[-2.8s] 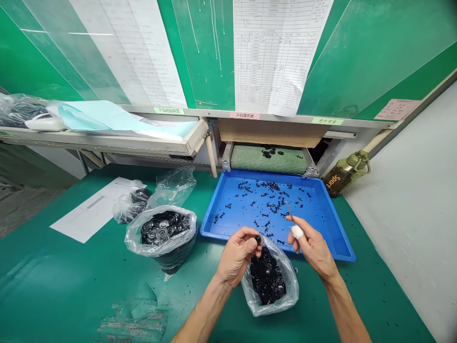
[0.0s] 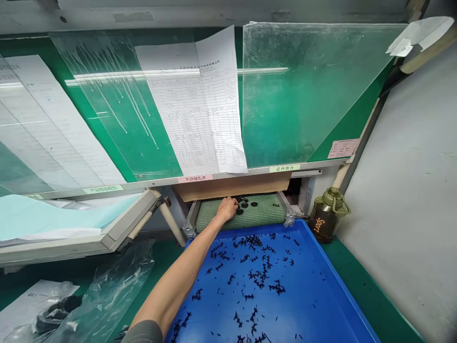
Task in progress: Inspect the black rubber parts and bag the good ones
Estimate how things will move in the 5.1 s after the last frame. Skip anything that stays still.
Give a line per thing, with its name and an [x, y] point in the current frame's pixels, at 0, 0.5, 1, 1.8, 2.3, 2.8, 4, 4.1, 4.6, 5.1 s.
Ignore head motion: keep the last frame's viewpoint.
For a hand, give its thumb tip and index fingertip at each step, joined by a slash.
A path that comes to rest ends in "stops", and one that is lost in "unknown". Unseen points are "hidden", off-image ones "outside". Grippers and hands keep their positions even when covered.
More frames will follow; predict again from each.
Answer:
black rubber disc: [240, 211] [238, 215] [246, 281] [214, 302] hidden hidden hidden hidden hidden hidden
black rubber disc: [244, 205] [244, 205] [244, 205] [243, 218] [232, 296] [243, 340] hidden hidden hidden hidden
black rubber disc: [254, 204] [254, 204] [254, 204] [254, 204] [254, 204] [254, 204] [254, 204] [255, 208] [225, 284] [225, 313]
left hand: [240, 205]/[238, 201] [234, 217]/[235, 212] [242, 276]/[243, 278] [211, 292]/[210, 295] [222, 298]/[229, 302] outside [208, 305]/[214, 305] [209, 304]/[214, 308] [216, 306]/[226, 301] [223, 312]/[228, 322]

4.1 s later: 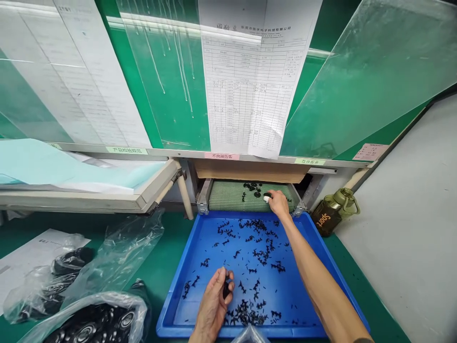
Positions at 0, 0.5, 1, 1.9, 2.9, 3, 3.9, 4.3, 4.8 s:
black rubber disc: [267, 194] [239, 257] [238, 280] hidden hidden hidden hidden hidden hidden
black rubber disc: hidden hidden hidden [258, 193] [244, 281] [240, 282] hidden hidden hidden
black rubber disc: hidden hidden hidden hidden hidden hidden hidden [256, 194] [269, 204]
left hand: [227, 269]/[228, 273] [234, 272]/[239, 269] [241, 277]/[241, 286] [227, 266]/[227, 272] [240, 277]/[240, 287] [237, 277]/[238, 286] [148, 292]/[157, 283] [258, 198]/[258, 193] [272, 204]/[272, 200]
right hand: [272, 199]/[268, 192] [249, 249]/[241, 253] [248, 279]/[238, 278] [263, 201]/[257, 201] [248, 275]/[241, 276] [249, 273]/[242, 269] [271, 298]/[261, 290] [270, 297]/[256, 289] [285, 274]/[273, 259]

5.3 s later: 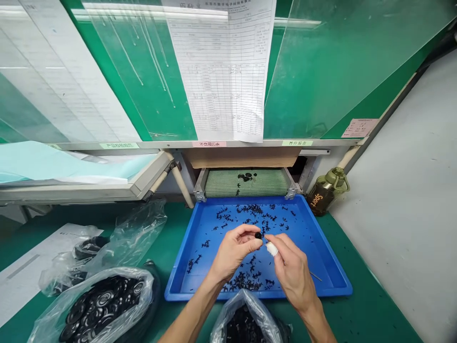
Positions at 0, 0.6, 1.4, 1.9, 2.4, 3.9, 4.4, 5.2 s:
thin metal pick tool: [294, 259] [284, 277] hidden hidden hidden [268, 271] [269, 284] [260, 252]
black rubber disc: [258, 235] [250, 256] [245, 246] hidden hidden hidden hidden hidden
black rubber disc: hidden hidden hidden [261, 177] [236, 224] [233, 258] [230, 259] [235, 250]
left hand: [263, 242]/[260, 231] [255, 262]/[252, 253] [245, 247]/[244, 244] [236, 242]/[234, 243] [231, 224]/[236, 226] [231, 261]/[237, 251] [231, 262]/[234, 253] [235, 250]/[241, 246]
right hand: [279, 250]/[263, 237] [267, 265]/[254, 260] [255, 250]/[250, 258] [262, 181]/[258, 178] [245, 222]/[235, 223] [250, 268]/[238, 262] [244, 269]/[237, 270] [251, 245]/[246, 251]

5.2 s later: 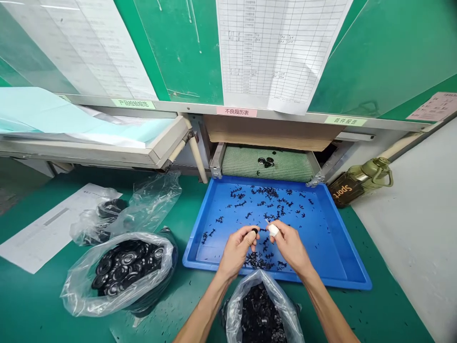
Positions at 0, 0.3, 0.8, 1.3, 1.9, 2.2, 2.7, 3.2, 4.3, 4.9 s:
thin metal pick tool: [281, 236] [283, 220] hidden hidden [280, 233] [284, 235] [292, 248] [297, 252] [298, 256] [296, 260]
black rubber disc: hidden [266, 165] [266, 165] [270, 166] [259, 217] [257, 220] [261, 223] [262, 225] [264, 231] [261, 230]
left hand: [256, 231]/[260, 227] [251, 226]/[254, 224] [238, 223]/[241, 223] [240, 221]/[241, 220] [256, 218]/[261, 215] [255, 220]/[258, 214] [260, 224]/[261, 219] [265, 229]/[261, 222] [264, 232]/[263, 226] [264, 233]/[260, 228]
right hand: [272, 228]/[265, 232] [276, 212]/[267, 210] [277, 165]/[271, 162] [268, 168]/[267, 170] [270, 220]/[265, 221] [280, 238]/[267, 225] [279, 241]/[267, 232] [279, 241]/[267, 231] [281, 247]/[269, 236] [275, 243]/[265, 237]

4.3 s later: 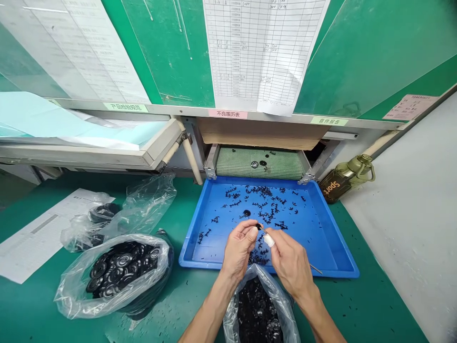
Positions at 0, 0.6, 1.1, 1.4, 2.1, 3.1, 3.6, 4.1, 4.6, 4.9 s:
thin metal pick tool: [289, 249] [287, 253] [271, 225] hidden hidden [293, 257] [282, 242] [271, 221] hidden hidden
black rubber disc: [257, 227] [255, 227] [241, 222] hidden hidden hidden hidden hidden hidden hidden
black rubber disc: hidden hidden hidden hidden [249, 214] [251, 236] [246, 237] [239, 228] [240, 230] [243, 238]
left hand: [257, 228]/[256, 223] [257, 229]/[254, 224] [244, 221]/[241, 220] [238, 222]/[236, 219] [248, 214]/[252, 216] [256, 238]/[257, 233] [249, 240]/[252, 238] [240, 224]/[243, 229] [240, 230]/[241, 229] [244, 237]/[243, 237]
right hand: [273, 241]/[262, 232] [267, 238]/[259, 233] [269, 222]/[261, 223] [278, 173]/[271, 172] [257, 219]/[244, 215] [270, 245]/[259, 240] [263, 240]/[260, 250] [266, 220]/[258, 220] [250, 229]/[241, 231] [253, 234]/[249, 240]

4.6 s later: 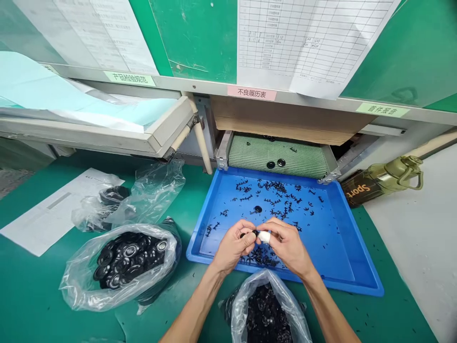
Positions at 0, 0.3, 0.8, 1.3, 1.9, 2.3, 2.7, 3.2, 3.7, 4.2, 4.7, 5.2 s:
thin metal pick tool: hidden hidden hidden [370, 298] outside outside [323, 332] [334, 329] outside hidden hidden hidden
black rubber disc: [255, 232] [258, 242] [254, 242] [255, 284] outside hidden outside hidden hidden hidden hidden hidden
black rubber disc: [258, 209] [258, 209] [258, 209] [258, 209] [258, 209] [258, 209] [258, 209] [258, 209] [258, 209] [258, 209] [259, 214] [257, 248]
left hand: [256, 234]/[255, 230] [260, 242]/[258, 240] [254, 241]/[254, 239] [256, 288]/[258, 270] unknown
right hand: [267, 233]/[256, 234] [270, 239]/[265, 245] [299, 243]/[289, 236] [364, 293]/[353, 270] [343, 342]/[330, 319] outside/[336, 336] [325, 341]/[313, 320] [326, 334]/[320, 314] outside [304, 268]/[294, 256] [265, 217]/[257, 215] [268, 259]/[254, 251]

